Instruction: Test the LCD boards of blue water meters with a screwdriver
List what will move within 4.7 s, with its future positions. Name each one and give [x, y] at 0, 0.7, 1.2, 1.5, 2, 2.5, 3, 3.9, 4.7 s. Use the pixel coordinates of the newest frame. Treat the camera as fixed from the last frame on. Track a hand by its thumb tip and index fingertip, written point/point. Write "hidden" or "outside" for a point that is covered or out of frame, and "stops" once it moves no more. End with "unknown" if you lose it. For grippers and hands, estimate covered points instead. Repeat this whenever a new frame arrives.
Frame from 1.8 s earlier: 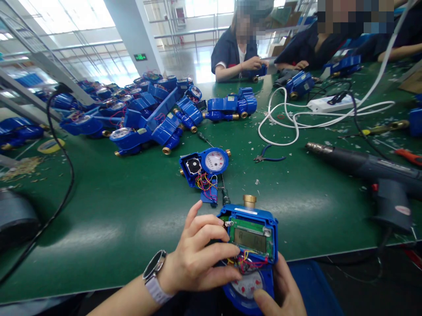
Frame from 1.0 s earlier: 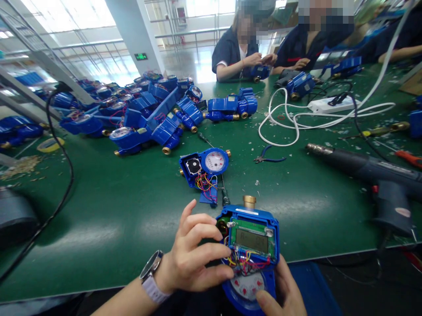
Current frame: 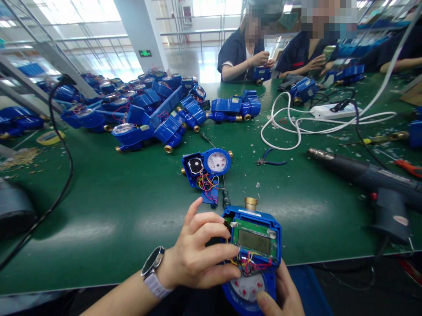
blue water meter with fitted LCD board: [252, 259] [253, 258] [254, 258] [254, 258] [257, 255] [259, 256] [259, 255] [256, 254] [257, 245]
left hand: [240, 271]/[238, 252] [241, 277]/[241, 258] [242, 275]/[242, 257] [243, 274]/[243, 256] [246, 272]/[247, 250] [247, 272]/[249, 250] [248, 272]/[250, 249] [206, 242]/[205, 222] [237, 275]/[237, 236]
right hand: [257, 282]/[258, 247] [257, 279]/[258, 248] [259, 278]/[258, 245] [260, 277]/[257, 245] [269, 275]/[261, 248] [270, 276]/[265, 250] [267, 277]/[263, 250] [265, 276]/[265, 249] [272, 260]/[262, 239]

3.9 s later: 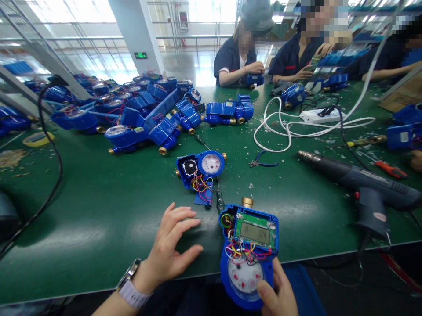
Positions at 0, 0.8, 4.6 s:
blue water meter with fitted LCD board: [249, 253] [249, 244] outside
left hand: [199, 243]/[198, 223] [230, 274]/[230, 236] [304, 275]/[338, 267]
right hand: [256, 274]/[257, 248] [262, 257]/[254, 238] outside

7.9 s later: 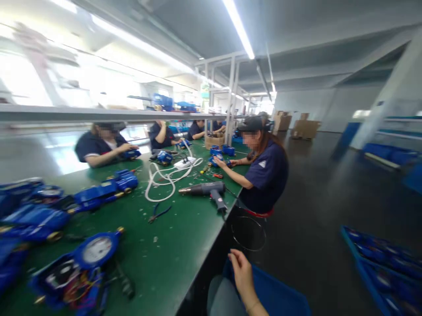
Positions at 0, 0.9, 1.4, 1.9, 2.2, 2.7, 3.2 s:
wired LCD board in blue holder: [84, 305] [84, 305] [84, 307] [105, 291] [101, 297] [107, 299] [106, 298]
right hand: [230, 252]/[231, 251] [189, 233]/[192, 223] [183, 237]/[188, 225] [174, 240]/[179, 227] [133, 284]/[135, 257] [120, 308]/[117, 280] [119, 311]/[113, 283]

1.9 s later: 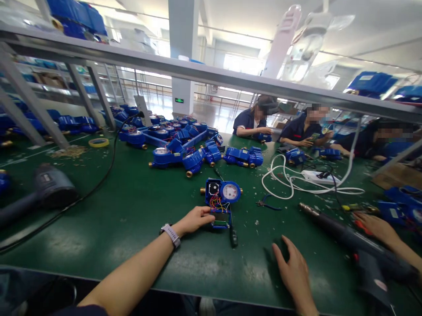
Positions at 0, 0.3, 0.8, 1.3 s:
right hand: [275, 245]/[280, 237] [236, 237]/[243, 220] [224, 242]/[230, 223] [223, 243]/[229, 223]

